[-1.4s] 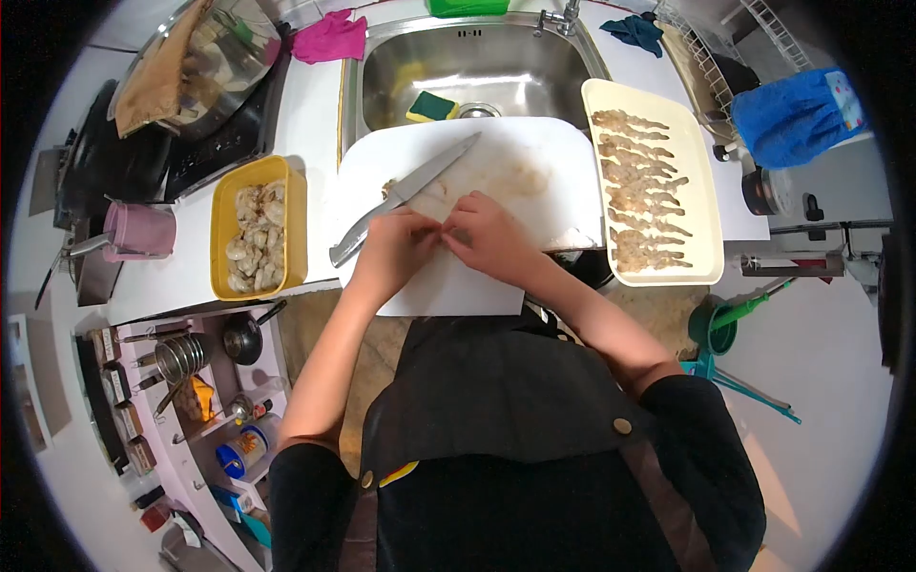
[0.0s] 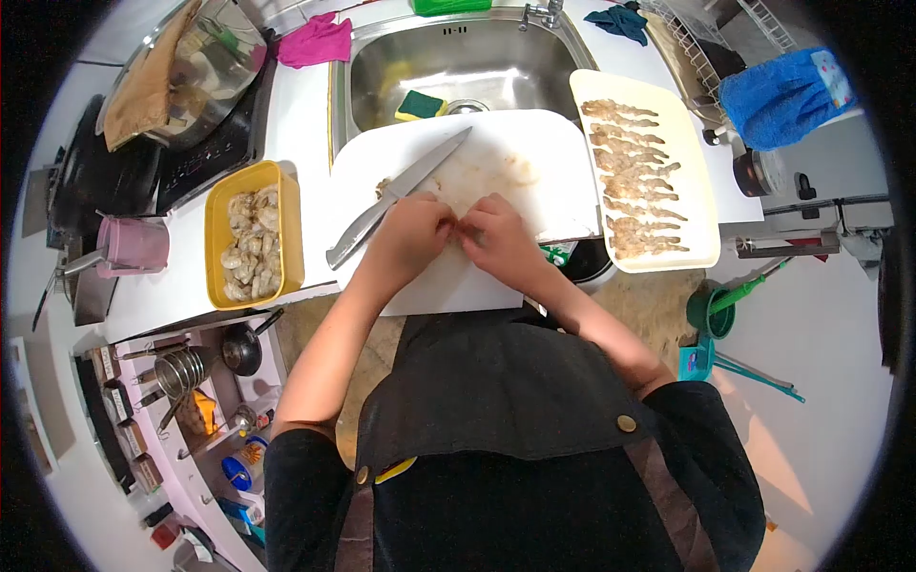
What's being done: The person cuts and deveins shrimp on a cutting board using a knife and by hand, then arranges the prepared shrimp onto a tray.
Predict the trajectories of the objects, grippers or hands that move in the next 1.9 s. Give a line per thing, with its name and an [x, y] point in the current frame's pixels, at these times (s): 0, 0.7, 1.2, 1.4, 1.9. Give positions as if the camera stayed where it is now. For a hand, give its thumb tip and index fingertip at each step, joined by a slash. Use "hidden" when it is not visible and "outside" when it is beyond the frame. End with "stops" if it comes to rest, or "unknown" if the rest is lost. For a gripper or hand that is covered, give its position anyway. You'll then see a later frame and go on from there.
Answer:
left hand: [447, 226]/[451, 220] [454, 231]/[461, 226] [460, 227]/[460, 228] [420, 219]/[420, 214] [428, 225]/[428, 225]
right hand: [467, 239]/[464, 229] [474, 234]/[475, 227] [473, 227]/[471, 220] [498, 226]/[498, 215] [503, 224]/[504, 216]

